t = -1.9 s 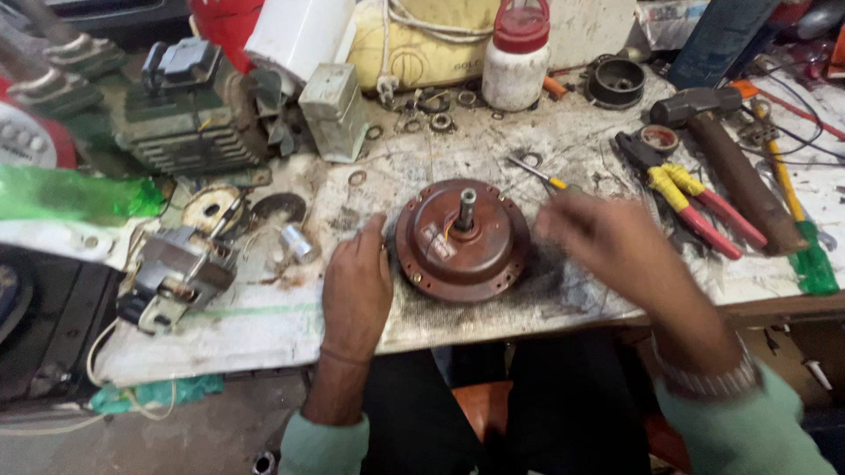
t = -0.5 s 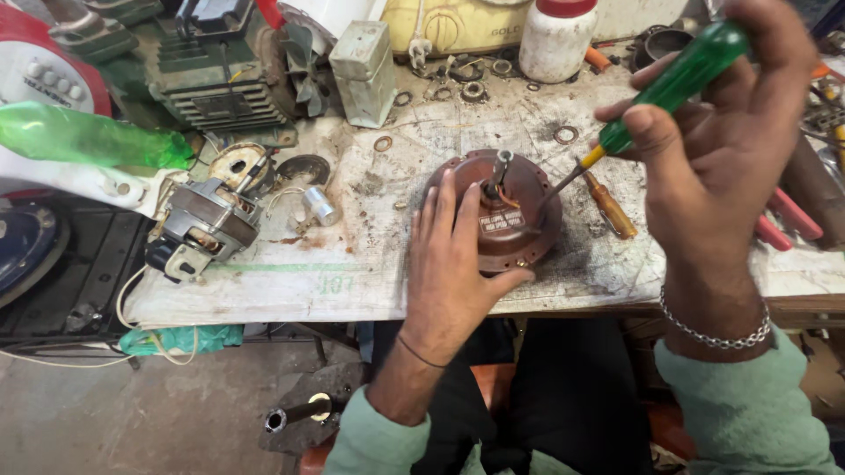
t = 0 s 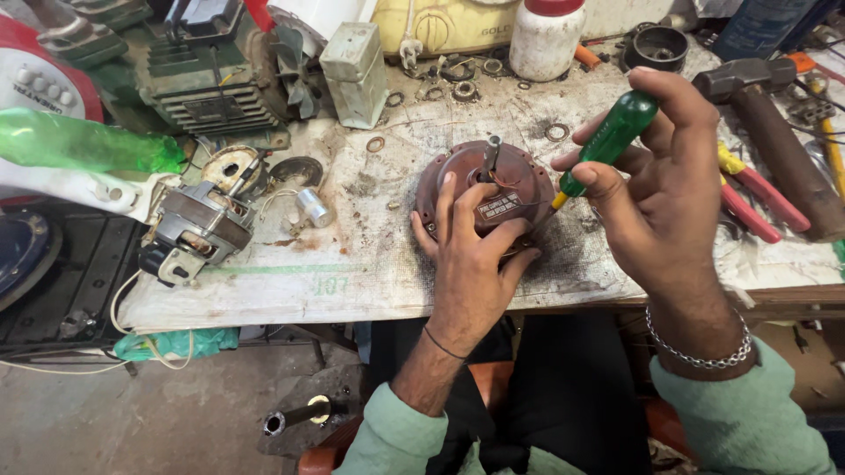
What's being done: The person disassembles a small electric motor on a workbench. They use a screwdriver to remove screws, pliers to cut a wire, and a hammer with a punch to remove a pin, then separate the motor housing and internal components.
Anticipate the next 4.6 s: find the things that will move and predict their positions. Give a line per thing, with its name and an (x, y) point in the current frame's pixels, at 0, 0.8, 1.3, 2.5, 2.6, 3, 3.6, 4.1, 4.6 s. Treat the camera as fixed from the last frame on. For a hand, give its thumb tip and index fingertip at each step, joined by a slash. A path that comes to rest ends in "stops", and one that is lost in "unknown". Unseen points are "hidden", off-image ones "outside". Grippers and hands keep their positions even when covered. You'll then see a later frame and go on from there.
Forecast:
green-handled screwdriver: (590, 161) (574, 180) (577, 177) (569, 196) (576, 198) (595, 179) (551, 191) (561, 202) (574, 200)
left hand: (536, 260)/(526, 237) (534, 266)/(529, 241) (530, 270)/(530, 237) stops
right hand: (579, 164)/(640, 80) (548, 206)/(578, 108) (534, 189)/(598, 105) (625, 149)/(578, 169) (632, 158)/(585, 174) (607, 137)/(579, 197) (517, 217)/(547, 142) (520, 223)/(560, 139) (549, 218)/(585, 147)

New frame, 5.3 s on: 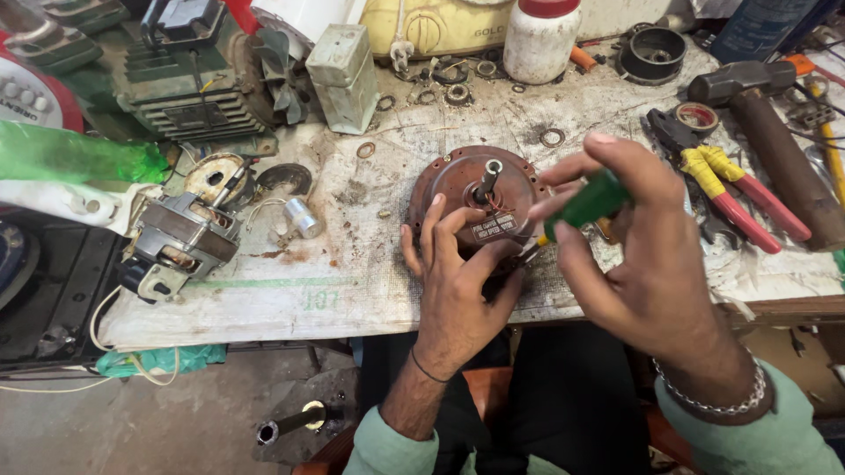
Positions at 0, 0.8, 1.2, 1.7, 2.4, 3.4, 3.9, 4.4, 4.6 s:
green-handled screwdriver: (577, 214) (716, 190) (715, 184) (718, 175) (718, 171) (619, 192) (601, 193) (575, 208) (577, 208)
small brass screw: (520, 261) hidden hidden (367, 230) hidden (364, 222) stops
small brass screw: hidden (420, 236) (420, 236) (420, 236) (420, 236) (420, 236) (526, 251) (522, 256) (521, 261)
left hand: (520, 278)/(515, 253) (514, 272)/(517, 270) (523, 271)/(515, 283) (375, 218)/(369, 222) (368, 215)/(367, 210) (526, 271)/(524, 244) (527, 269)/(527, 244) (529, 271)/(504, 216) (531, 277)/(462, 185)
right hand: (553, 224)/(596, 142) (687, 195)/(720, 163) (678, 189)/(706, 157) (684, 176)/(715, 143) (690, 174)/(691, 170) (581, 204)/(662, 117) (557, 215)/(642, 133) (576, 236)/(591, 159) (607, 168)/(568, 211)

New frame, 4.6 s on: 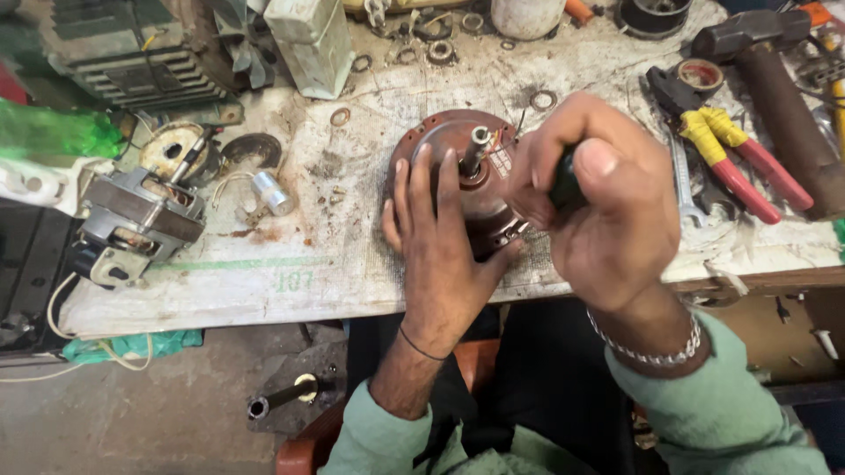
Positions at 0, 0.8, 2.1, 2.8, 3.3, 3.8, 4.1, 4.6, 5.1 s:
green-handled screwdriver: (565, 182) (543, 161) (572, 176) (555, 181) (692, 129) (651, 117) (662, 114) (662, 118) (691, 112)
small brass screw: (508, 236) (519, 224) (514, 229) (514, 227) hidden hidden hidden (342, 193) (342, 193)
left hand: (518, 252)/(446, 156) (518, 249)/(450, 157) (516, 243)/(500, 226) (516, 245)/(502, 223) (518, 239)/(513, 235) (486, 213)/(473, 222) (340, 183)/(334, 179) (422, 212)/(375, 140) (436, 255)/(381, 167)
right hand: (600, 136)/(556, 185) (510, 210)/(550, 118) (547, 182)/(583, 79) (527, 214)/(552, 137) (641, 147)/(746, 60) (626, 122)/(686, 61) (631, 115)/(702, 57) (640, 121)/(712, 45) (655, 128)/(748, 34)

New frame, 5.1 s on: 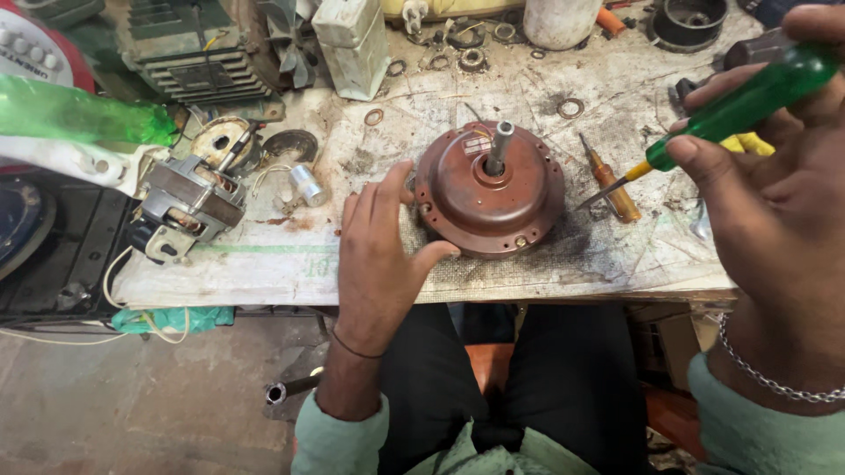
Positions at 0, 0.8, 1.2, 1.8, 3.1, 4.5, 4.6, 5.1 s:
green-handled screwdriver: (713, 121) (648, 137) (622, 172) (596, 173) (582, 204) (706, 150) (718, 121) (647, 133)
small brass screw: (522, 243) (522, 243) (542, 229) (532, 240) (528, 241) (540, 229) stops
left hand: (455, 252)/(408, 164) (547, 235)/(562, 169) (544, 245)/(540, 163) (549, 250)/(540, 171) (547, 247)/(546, 172) (512, 193)/(481, 140) (513, 168)/(489, 117) (525, 32)/(530, 107)
right hand: (677, 137)/(771, 48) (620, 155)/(704, 69) (609, 193)/(661, 102) (636, 122)/(595, 153) (680, 174)/(637, 182) (659, 139)/(733, 83) (668, 112)/(730, 86) (533, 280)/(587, 181)

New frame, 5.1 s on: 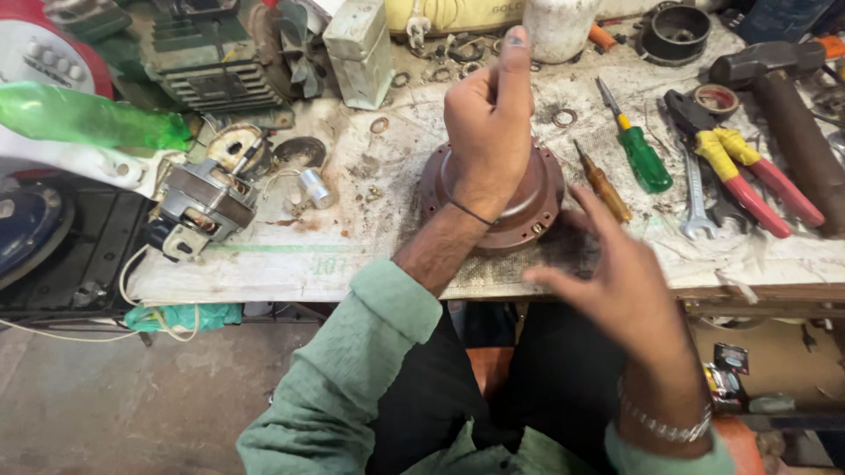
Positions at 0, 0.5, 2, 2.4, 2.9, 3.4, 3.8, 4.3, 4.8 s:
round reddish-brown fan motor: (492, 193) (614, 227) (586, 228) (545, 220) (512, 211) (506, 209) (501, 202) (498, 191) (498, 190)
green-handled screwdriver: (634, 142) (634, 142) (634, 142) (634, 142) (634, 142) (648, 134) (707, 102) (648, 140) (597, 136)
left hand: (522, 45)/(527, 115) outside/(577, 68) outside/(559, 86) outside/(524, 117) (455, 76)/(519, 150) (552, 150)/(553, 107) (576, 239)/(580, 200) (559, 247)/(554, 174) (557, 249)/(546, 178)
right hand: (532, 281)/(582, 186) (616, 284)/(703, 148) (641, 337)/(701, 181) (572, 304)/(625, 171) (614, 223)/(649, 176) (669, 178)/(698, 157) (737, 77)/(755, 60) (624, 169)/(708, 102) (593, 187)/(681, 105)

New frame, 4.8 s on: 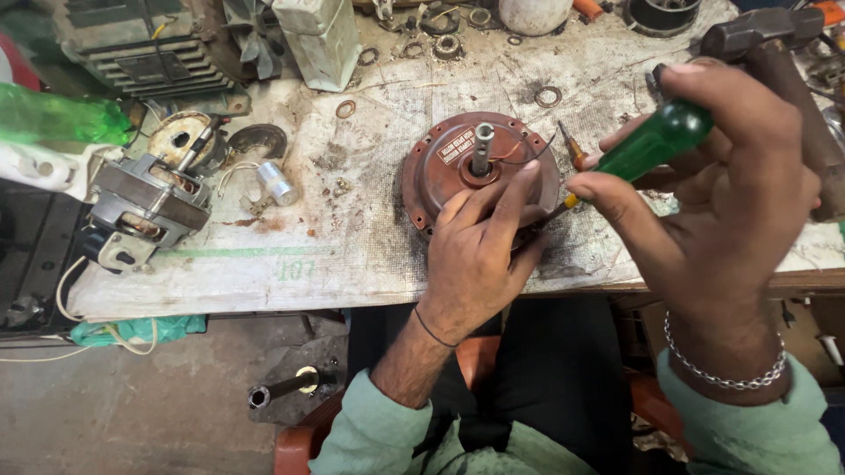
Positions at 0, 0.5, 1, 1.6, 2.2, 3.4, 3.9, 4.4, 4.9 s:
green-handled screwdriver: (621, 161) hidden hidden hidden hidden (737, 132) (781, 109) (761, 110) (764, 110)
left hand: (543, 241)/(531, 166) (541, 237)/(539, 169) (540, 240)/(537, 175) (542, 243)/(538, 177) (548, 240)/(541, 187) (551, 219)/(566, 160) (578, 225)/(585, 175) (583, 223)/(584, 195) (594, 214)/(591, 195)
right hand: (582, 177)/(682, 84) (556, 199)/(629, 95) (582, 199)/(657, 93) (561, 210)/(607, 107) (603, 200)/(673, 104) (668, 151)/(767, 69) (715, 142)/(803, 70) (715, 136)/(794, 71) (706, 140)/(784, 70)

